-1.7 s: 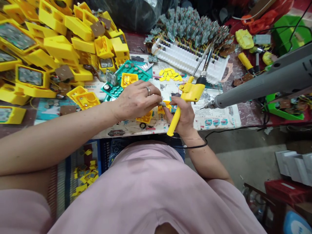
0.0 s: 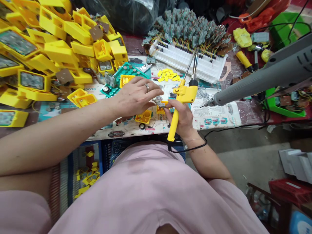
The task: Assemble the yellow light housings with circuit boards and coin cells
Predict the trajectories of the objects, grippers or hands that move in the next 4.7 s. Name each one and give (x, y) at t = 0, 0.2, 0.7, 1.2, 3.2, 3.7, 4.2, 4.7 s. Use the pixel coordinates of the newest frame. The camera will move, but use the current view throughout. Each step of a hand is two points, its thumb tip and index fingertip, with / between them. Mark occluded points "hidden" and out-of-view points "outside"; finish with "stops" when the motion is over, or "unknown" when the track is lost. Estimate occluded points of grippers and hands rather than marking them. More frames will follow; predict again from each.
yellow soldering gun: (183, 99) (184, 99) (184, 99) (184, 100) (252, 92) (243, 96) (228, 103) (228, 103)
yellow light housing with speaker grille: (162, 109) (162, 109) (162, 108) (162, 109) (137, 110) (166, 118) (166, 117) (166, 122)
yellow battery holder casing: (143, 117) (143, 117) (143, 117) (143, 117) (143, 117) (149, 119) (154, 120) hidden
small round black speaker: (142, 126) (142, 126) (142, 126) (142, 126) (142, 126) (154, 126) (166, 126) (186, 127)
left hand: (155, 102)/(159, 97) (155, 101)/(159, 99) (160, 96)/(157, 103) (159, 98)/(158, 104) (134, 113)/(142, 96) (155, 111)/(173, 111) (159, 117)/(159, 109) (164, 127)/(168, 110)
right hand: (167, 109)/(167, 101) (167, 109)/(168, 101) (166, 109)/(167, 101) (166, 109)/(165, 102) (266, 86)/(244, 95) (245, 88)/(239, 93) (165, 130)/(167, 127) (181, 123)/(179, 122)

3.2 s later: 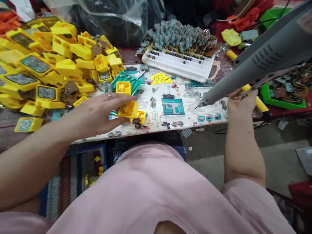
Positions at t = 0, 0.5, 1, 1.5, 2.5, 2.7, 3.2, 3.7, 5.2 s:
yellow soldering gun: (245, 86) (236, 92) (218, 101) stops
yellow light housing with speaker grille: (128, 110) (159, 117) (158, 116) (157, 120) (159, 123) (159, 123) (160, 122) (160, 122) (154, 120)
yellow battery holder casing: (140, 117) (144, 118) (148, 120) hidden hidden hidden hidden hidden (135, 115)
small round black speaker: (138, 125) (149, 125) (159, 125) (176, 124) hidden hidden hidden hidden hidden
left hand: (126, 113)/(133, 98) (148, 112)/(166, 111) (152, 116)/(152, 110) (156, 125)/(159, 109) (155, 125)/(159, 118) (155, 125)/(159, 118) (154, 124)/(158, 118) (154, 124)/(158, 118) (149, 102)/(155, 96)
right hand: (259, 79)/(239, 91) (238, 84)/(233, 89) (159, 129)/(161, 125) (172, 121)/(169, 119) (164, 121)/(162, 121) (164, 122)/(161, 123) (164, 119)/(164, 120) (165, 119)/(165, 120) (154, 113)/(153, 96)

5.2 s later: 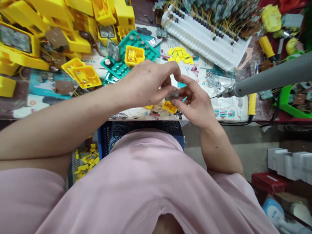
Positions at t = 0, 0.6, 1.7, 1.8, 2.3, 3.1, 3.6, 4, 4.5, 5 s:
yellow light housing with speaker grille: (170, 107) (175, 108) (174, 106) (174, 106) (174, 106) (174, 108) (174, 108) (174, 108) (175, 110) (176, 110)
small grey-green circuit board: (173, 96) (190, 103) (181, 101) (179, 102) (177, 104) (174, 108) (174, 108) stops
left hand: (171, 83)/(177, 78) (174, 104)/(172, 102) (169, 112)/(175, 109) (169, 113)/(173, 111) (165, 116)/(169, 114) (163, 115)/(169, 112) (164, 115)/(170, 110) stops
right hand: (171, 99)/(174, 77) (183, 107)/(187, 100) (183, 101)/(182, 97) (180, 101)/(179, 97) (177, 102)/(175, 100) (175, 102)/(171, 105) (175, 103)/(172, 103) (181, 107)/(177, 103) (178, 114)/(178, 112) (179, 112)/(177, 113)

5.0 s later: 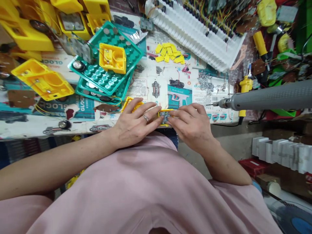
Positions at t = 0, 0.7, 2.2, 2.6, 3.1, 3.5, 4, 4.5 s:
yellow light housing with speaker grille: (167, 118) (167, 117) (167, 118) (161, 91) (160, 91) (162, 91) (160, 101) (166, 115)
small grey-green circuit board: (166, 118) (167, 117) (167, 117) hidden hidden hidden (160, 101) (166, 115)
yellow battery holder casing: (131, 105) (131, 105) (131, 105) hidden hidden hidden (137, 111) hidden
left hand: (155, 121)/(162, 118) (154, 122)/(164, 120) (162, 125)/(163, 120) (147, 84)/(155, 91) (146, 88)/(158, 87) (149, 90)/(159, 90) (154, 115)/(155, 107) (157, 122)/(163, 121)
right hand: (170, 120)/(169, 120) (172, 122)/(169, 114) (175, 125)/(169, 121) (179, 115)/(178, 109) (166, 111)/(174, 96) (161, 107)/(175, 79) (177, 111)/(173, 87) (169, 109)/(168, 99)

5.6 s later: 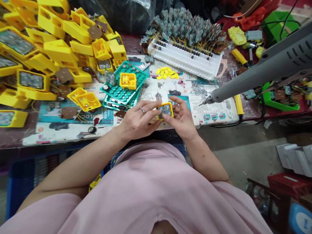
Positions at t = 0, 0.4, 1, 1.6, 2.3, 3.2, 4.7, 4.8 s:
yellow light housing with speaker grille: (166, 111) (164, 109) (157, 91) (156, 91) (164, 94) (167, 113) stops
yellow battery holder casing: (155, 117) (153, 116) hidden hidden hidden hidden (146, 115) (146, 115)
left hand: (161, 122)/(159, 118) (160, 121)/(161, 110) (149, 90)/(151, 93) (146, 91)/(156, 88) (157, 99)/(155, 92) (163, 119)/(168, 116) (168, 109)/(164, 109) (165, 104)/(164, 106)
right hand: (161, 116)/(168, 99) (161, 114)/(167, 100) (166, 114)/(160, 104) (161, 115)/(156, 101) (163, 117)/(158, 104) (171, 122)/(169, 111) (235, 102)/(238, 102) (237, 102)/(239, 104)

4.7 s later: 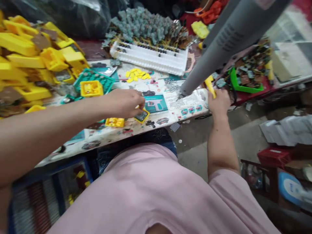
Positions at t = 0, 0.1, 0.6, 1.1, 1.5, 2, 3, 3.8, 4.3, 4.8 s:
yellow soldering gun: (210, 85) (214, 86) (258, 130) (134, 90) (149, 54) (171, 76) (152, 110) (151, 109) (159, 107) (169, 114)
small grey-green circuit board: (141, 115) (142, 116) (139, 118) (139, 118) (139, 118) (139, 118) (135, 117) (124, 112) stops
left hand: (142, 112)/(139, 112) (138, 107)/(139, 110) (154, 147)/(161, 150) (126, 79)/(142, 84) (129, 56)/(151, 50) (151, 89)/(167, 87) (131, 109)/(134, 110) (131, 112)/(131, 111) (130, 115)/(130, 114) (130, 113)/(131, 114)
right hand: (209, 94)/(212, 93) (211, 93)/(214, 95) (223, 153)/(221, 148) (153, 147)/(154, 144) (141, 136)/(136, 119) (167, 94)/(171, 49) (139, 125)/(143, 111) (139, 125)/(141, 110) (146, 126)/(147, 107) unknown

